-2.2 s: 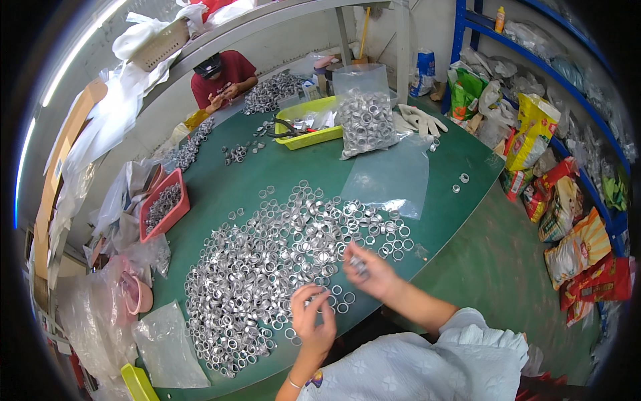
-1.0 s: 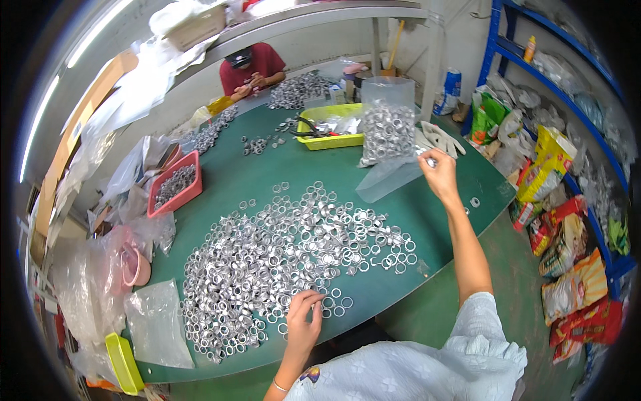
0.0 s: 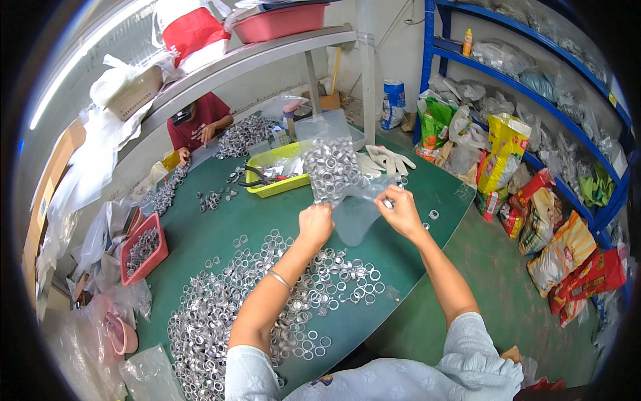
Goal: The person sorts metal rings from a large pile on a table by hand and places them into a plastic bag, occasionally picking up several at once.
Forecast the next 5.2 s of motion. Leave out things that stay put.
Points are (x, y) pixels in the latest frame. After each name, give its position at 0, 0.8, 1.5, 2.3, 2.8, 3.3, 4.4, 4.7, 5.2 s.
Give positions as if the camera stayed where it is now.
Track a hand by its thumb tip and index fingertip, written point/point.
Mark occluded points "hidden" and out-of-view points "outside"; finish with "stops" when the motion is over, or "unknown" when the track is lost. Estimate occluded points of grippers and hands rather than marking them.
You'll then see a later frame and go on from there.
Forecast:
clear plastic bag: (358, 214) (371, 213) (367, 213) (394, 228) (401, 233) (402, 209) (393, 200) (405, 220) (404, 229)
small bunch of metal rings: (389, 204) (416, 212) (421, 214) (451, 208) (459, 219) (447, 199) (446, 211) (400, 259) (377, 230)
left hand: (330, 210)/(325, 214) (323, 132)/(299, 141) (294, 134)/(300, 135) (285, 128)/(288, 129) (302, 135)/(287, 133) (404, 230)/(386, 188) (354, 211)/(358, 203) (372, 224)/(374, 216) (375, 232)/(381, 226)
right hand: (376, 203)/(380, 202) (401, 212)/(403, 216) (404, 207)/(406, 213) (434, 200)/(435, 204) (442, 208)/(443, 212) (427, 185)/(430, 185) (432, 202)/(435, 201) (385, 251)/(386, 245) (377, 212)/(377, 211)

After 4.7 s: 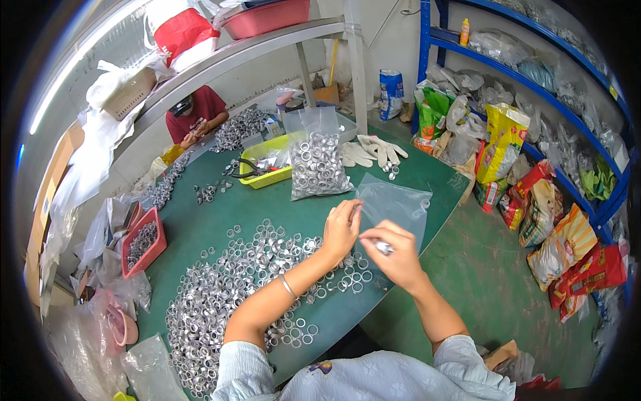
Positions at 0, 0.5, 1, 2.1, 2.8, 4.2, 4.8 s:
clear plastic bag: (395, 209) (395, 218) (384, 211) (376, 221) stops
small bunch of metal rings: (384, 248) (367, 219) (372, 203) stops
left hand: (359, 212)/(360, 205) (361, 220)/(368, 214) (340, 210)/(346, 205) (299, 284)/(302, 273) (307, 285)/(308, 272) (315, 339)/(304, 322) (307, 340)/(298, 323)
right hand: (369, 239)/(369, 233) (367, 201)/(368, 200) (359, 233)/(357, 221) (425, 226)/(426, 221) (425, 219)/(420, 214) (338, 287)/(332, 267) (309, 304)/(311, 285)

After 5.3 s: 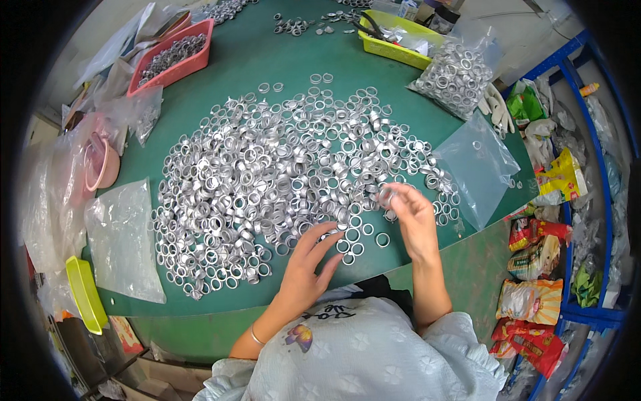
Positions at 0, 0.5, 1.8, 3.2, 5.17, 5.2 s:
handful of metal rings: (387, 197) (371, 261) (331, 287) (318, 287) (305, 304) (306, 304)
left hand: (339, 259)/(343, 235) (366, 278)/(364, 266) (333, 292)/(337, 278) (311, 275)/(326, 265) (306, 282)/(319, 281) (308, 282)/(320, 281)
right hand: (392, 197)/(386, 185) (368, 272)/(367, 251) (372, 243)/(374, 233) (331, 267)/(327, 260) (344, 210)/(344, 203) (341, 212)/(341, 204)

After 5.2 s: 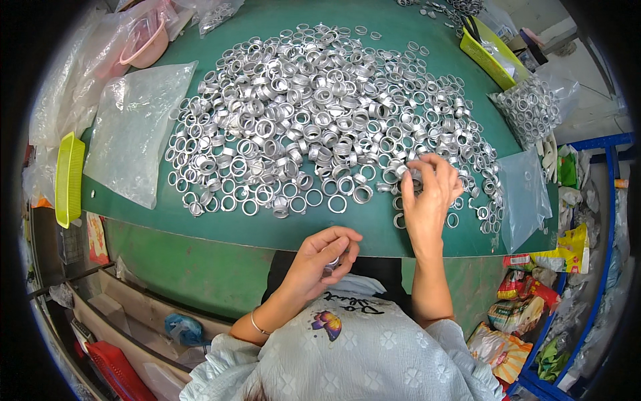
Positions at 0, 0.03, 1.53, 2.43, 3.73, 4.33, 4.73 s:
handful of metal rings: (333, 264) (333, 264) (338, 260) (339, 262) (337, 263) (348, 258) (358, 264)
left hand: (344, 237)/(358, 241) (346, 238)/(359, 241) (357, 248)/(371, 236) (351, 241)/(364, 229) (350, 242)/(364, 230) (348, 223)/(374, 228) (363, 237)/(375, 247)
right hand: (409, 174)/(413, 167) (406, 175)/(410, 166) (372, 175)/(376, 158) (434, 172)/(426, 155) (434, 212)/(417, 187) (376, 243)/(373, 222) (406, 151)/(407, 144)

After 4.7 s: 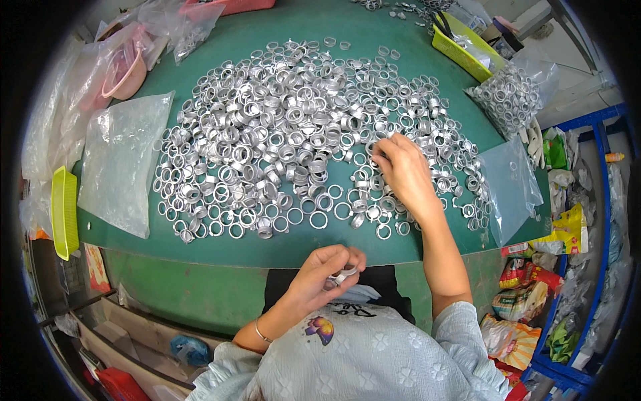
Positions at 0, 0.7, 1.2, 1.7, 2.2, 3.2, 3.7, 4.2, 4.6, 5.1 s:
handful of metal rings: (342, 276) (330, 276) (345, 268) (384, 260) (386, 259) (385, 262) (395, 261) (401, 257) (396, 253) (407, 259)
left hand: (344, 250)/(357, 258) (338, 253)/(347, 271) (350, 237)/(350, 266) (401, 252)/(411, 249) (401, 247)/(393, 266) (396, 238)/(385, 264) (408, 242)/(418, 237) (402, 225)/(416, 240) (397, 223)/(412, 241) (412, 231)/(427, 241)
right hand: (380, 159)/(381, 153) (378, 167)/(381, 163) (449, 164)/(443, 156) (438, 180)/(440, 170) (443, 195)/(449, 181) (432, 220)/(437, 206) (471, 191)/(476, 197) (475, 222)/(478, 216) (474, 220)/(476, 217) (457, 237)/(460, 232)

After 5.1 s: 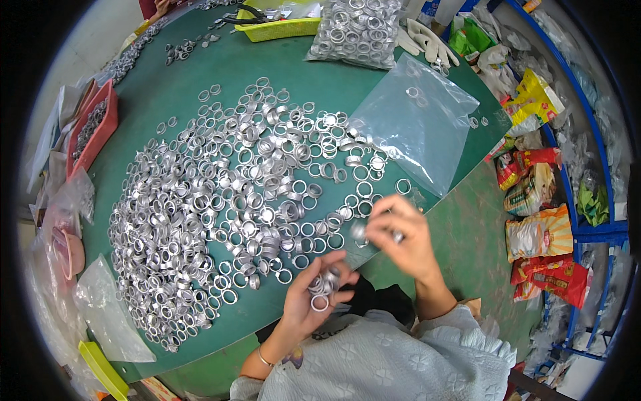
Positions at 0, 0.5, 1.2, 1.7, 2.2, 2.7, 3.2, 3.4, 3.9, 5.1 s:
clear plastic bag: (417, 120) (417, 120) (417, 120) (417, 120) (417, 120) (417, 120) (417, 120) (417, 120) (417, 120) (434, 95)
small bunch of metal rings: (416, 96) (416, 96) (416, 96) (416, 96) (416, 96) (416, 96) (416, 96) (416, 96) (416, 96) (425, 83)
handful of metal rings: (322, 288) (323, 288) (320, 283) (317, 283) (308, 283) (310, 284) (306, 285) (306, 285) (306, 285) (375, 159)
a few metal rings: (397, 237) (419, 211) (380, 254) (370, 266) (412, 223) (400, 226) (403, 231) (411, 225) (398, 207) (451, 135)
left hand: (313, 258)/(337, 256) (322, 259)/(336, 264) (331, 269)/(339, 248) (343, 278)/(334, 249) (331, 279)/(328, 259) (331, 278)/(331, 263) (327, 281)/(328, 265) (325, 281)/(327, 265) (323, 279)/(324, 265) (404, 152)/(401, 155)
right hand: (368, 233)/(369, 226) (398, 202)/(401, 198) (349, 264)/(348, 247) (341, 280)/(338, 252) (422, 203)/(403, 197) (379, 227)/(383, 220) (407, 213)/(400, 221) (411, 207)/(408, 211) (384, 203)/(386, 190) (440, 129)/(446, 131)

